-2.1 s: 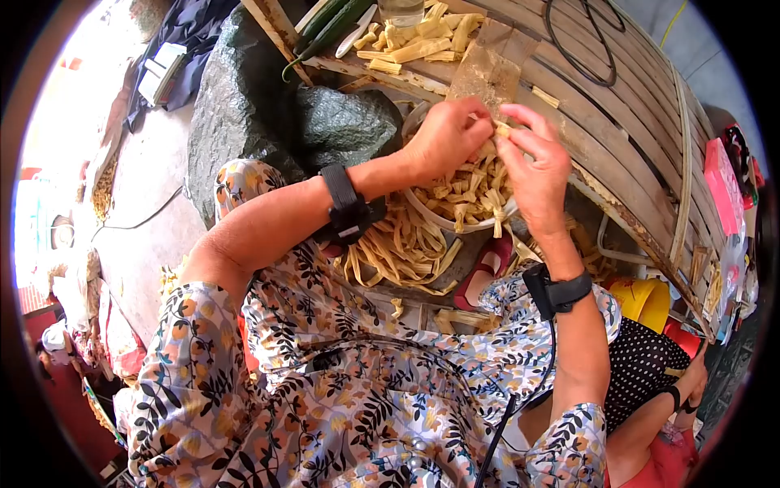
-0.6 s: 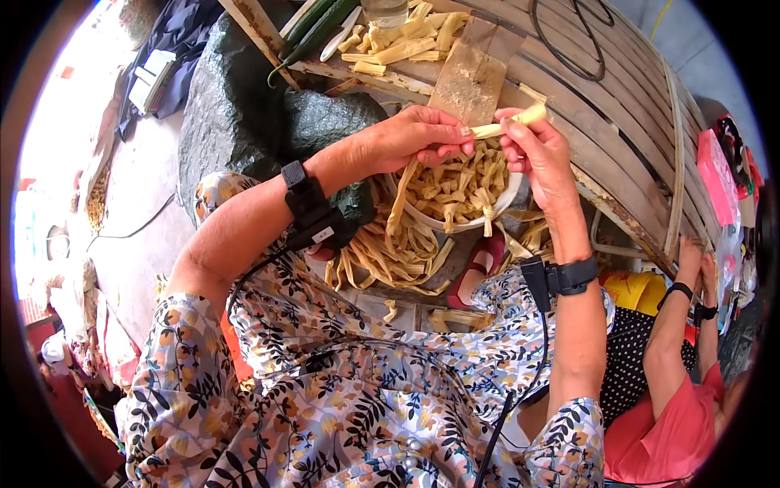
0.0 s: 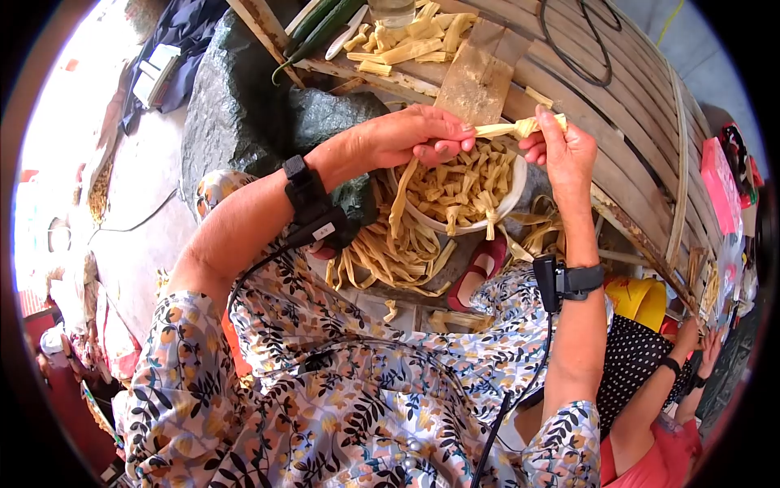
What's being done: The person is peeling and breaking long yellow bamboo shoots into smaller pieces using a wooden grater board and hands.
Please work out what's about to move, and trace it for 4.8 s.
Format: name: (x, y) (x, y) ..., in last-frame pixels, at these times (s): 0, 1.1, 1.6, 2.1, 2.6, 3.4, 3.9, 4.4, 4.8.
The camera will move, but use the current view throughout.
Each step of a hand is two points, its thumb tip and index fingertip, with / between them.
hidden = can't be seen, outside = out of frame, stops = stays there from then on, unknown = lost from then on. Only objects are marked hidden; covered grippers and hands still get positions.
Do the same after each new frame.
yellow tofu skin strip: (487, 131) (480, 39) (462, 49) (405, 114) (487, 109) (492, 126) (504, 108) (483, 111) (484, 114)
left hand: (470, 129)/(466, 150) (459, 34)/(452, 41) (449, 55)/(455, 68) (486, 158)/(494, 144) (480, 123)/(474, 150) (478, 108)/(482, 114) (480, 96)/(488, 94) (477, 101)/(485, 98) (481, 123)/(471, 115)
right hand: (539, 110)/(528, 125) (526, 49)/(524, 47) (514, 97)/(514, 91) (497, 128)/(494, 140) (529, 115)/(482, 106) (483, 124)/(485, 124) (505, 115)/(514, 98) (475, 112)/(475, 110) (479, 123)/(485, 124)

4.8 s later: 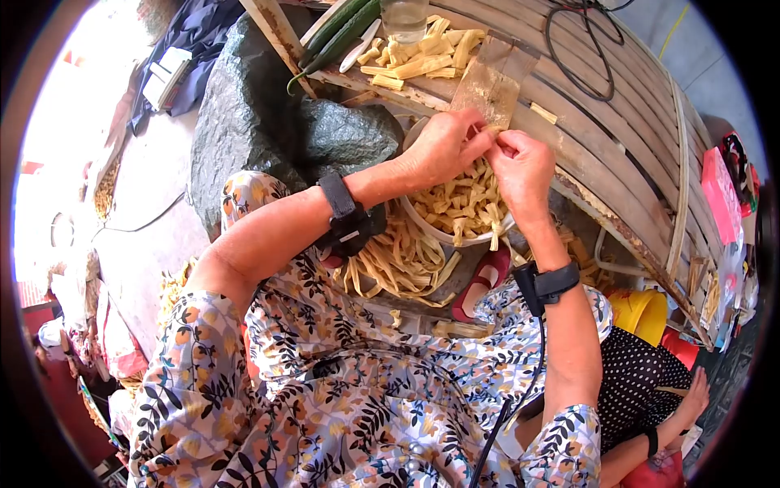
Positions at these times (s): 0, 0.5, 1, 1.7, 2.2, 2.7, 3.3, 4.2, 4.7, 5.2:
yellow tofu skin strip: (492, 132) (523, 121) (519, 132) (517, 139) (505, 131) (512, 87) (508, 71) (497, 221) hidden hidden
left hand: (489, 141)/(480, 132) (496, 108)/(498, 123) (491, 130)/(495, 143) (483, 151)/(477, 172) (477, 131)/(473, 155) (472, 74)/(472, 80) (478, 58)/(477, 61) (428, 66)/(424, 71) (426, 94)/(426, 103) (432, 105)/(430, 116)
right hand: (487, 140)/(493, 141) (549, 109)/(543, 110) (540, 122)/(540, 130) (505, 140)/(502, 136) (515, 125)/(510, 122) (537, 82)/(533, 85) (528, 71)/(525, 76) (501, 210)/(505, 213) (408, 267)/(412, 261) (381, 254)/(384, 252)

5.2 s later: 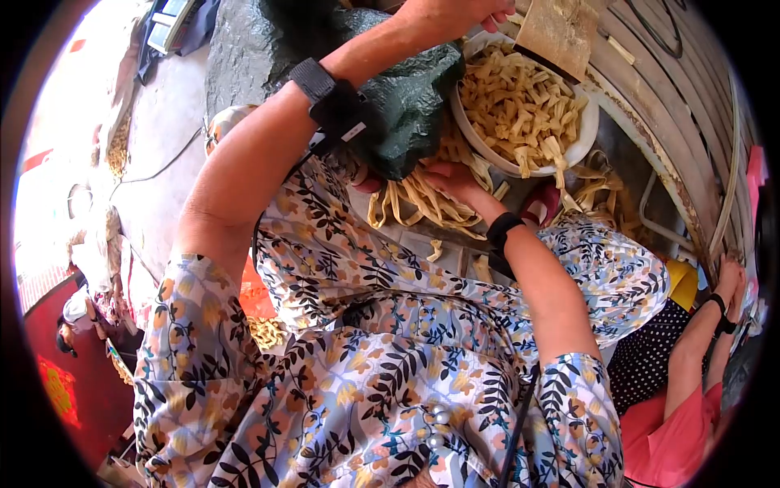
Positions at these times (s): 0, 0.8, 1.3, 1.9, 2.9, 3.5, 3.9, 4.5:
long yellow tofu skin strip: (424, 189) (691, 255) (591, 156) (625, 245) (544, 147) (562, 58) (558, 102) (552, 105)
left hand: (505, 2)/(500, 15) (607, 73)/(593, 111) outside/(559, 15) (476, 181)/(476, 162) (593, 157)/(584, 121) (548, 70)/(550, 69) (545, 93)/(536, 95) (575, 89)/(581, 121)

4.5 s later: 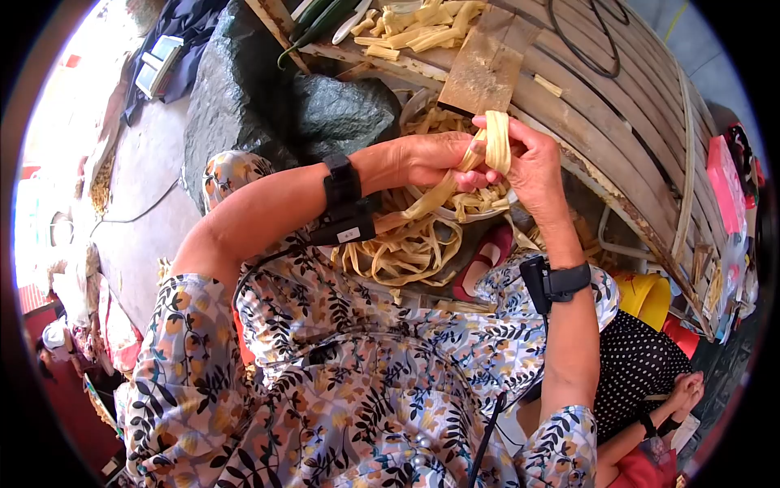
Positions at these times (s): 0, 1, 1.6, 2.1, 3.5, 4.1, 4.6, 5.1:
long yellow tofu skin strip: (473, 159) (437, 167) (418, 169) (495, 129) (495, 46) (504, 46) (497, 27) (505, 49)
left hand: (493, 141)/(503, 167) (489, 112)/(483, 122) (488, 128)/(485, 135) (485, 129)/(484, 152) (477, 46)/(474, 56) (485, 42)/(481, 60) (483, 25)/(482, 29) (497, 51)/(503, 56)
right hand: (479, 149)/(477, 126) (496, 124)/(497, 129) (503, 134)/(505, 129) (539, 121)/(537, 120) (542, 44)/(529, 50) (555, 57)/(543, 50) (544, 41)/(534, 36) (531, 52)/(523, 36)

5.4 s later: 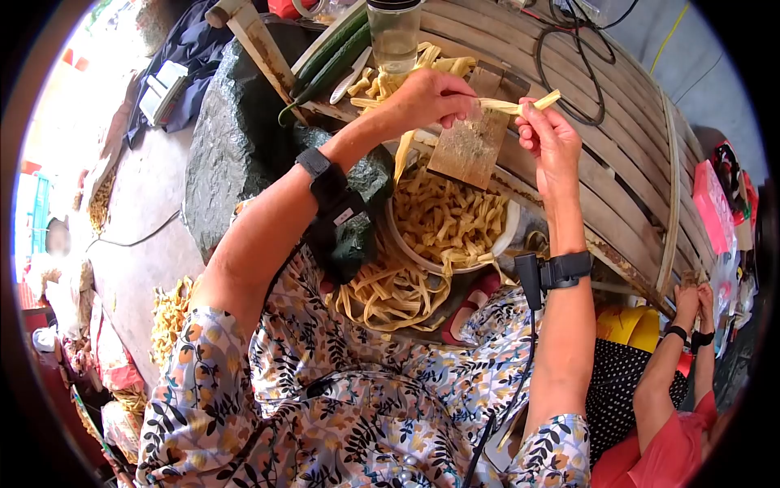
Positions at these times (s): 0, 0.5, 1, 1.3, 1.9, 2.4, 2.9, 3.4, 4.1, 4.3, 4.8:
long yellow tofu skin strip: (487, 104) (493, 92) (405, 154) (402, 153) (469, 177) (470, 203) (447, 211) (467, 184) (413, 233) (408, 242) (400, 208)
yellow tofu skin knot: hidden hidden (511, 116) (509, 139) hidden hidden hidden hidden hidden hidden hidden
left hand: (472, 103)/(473, 105) (481, 90)/(476, 92) (470, 97)/(465, 96) (458, 93)/(463, 107) (468, 183)/(471, 180) (453, 201)/(457, 192) (469, 193)/(478, 216) (466, 167)/(465, 178) (470, 180)/(469, 202) (467, 186)/(463, 209) (462, 154)/(454, 175)
right hand: (528, 106)/(521, 103) (526, 98)/(522, 95) (514, 114)/(511, 117) (517, 134)/(504, 137) (500, 169)/(497, 163) (478, 196)/(474, 203) (460, 191)/(458, 170) (467, 183)/(469, 178) (524, 167)/(517, 161) (475, 194)/(470, 182) (502, 154)/(502, 153)

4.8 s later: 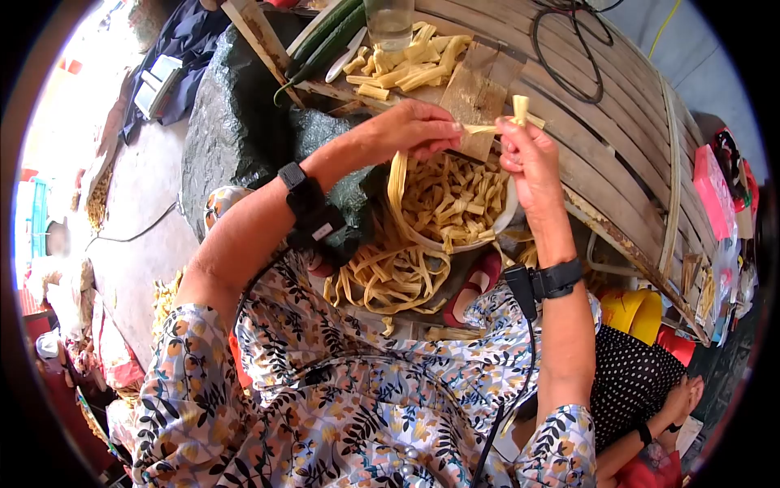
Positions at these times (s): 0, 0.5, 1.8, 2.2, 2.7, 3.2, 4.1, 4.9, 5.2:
long yellow tofu skin strip: (397, 181) (392, 130) (411, 180) (402, 225) (407, 202) (417, 217) (411, 225) (392, 215) (391, 202)
left hand: (460, 123)/(453, 146) (459, 62)/(452, 73) (470, 149)/(476, 168) (464, 177)/(462, 171) (465, 160)/(469, 182) (473, 149)/(483, 158) (484, 161)/(481, 172) (459, 160)/(448, 179) (463, 149)/(455, 169)
right hand: (502, 123)/(503, 123) (517, 74)/(512, 77) (511, 152)/(505, 138) (492, 154)/(487, 167) (521, 151)/(479, 147) (479, 155)/(492, 132) (536, 138)/(529, 135) (490, 162)/(489, 157) (501, 146)/(499, 144)

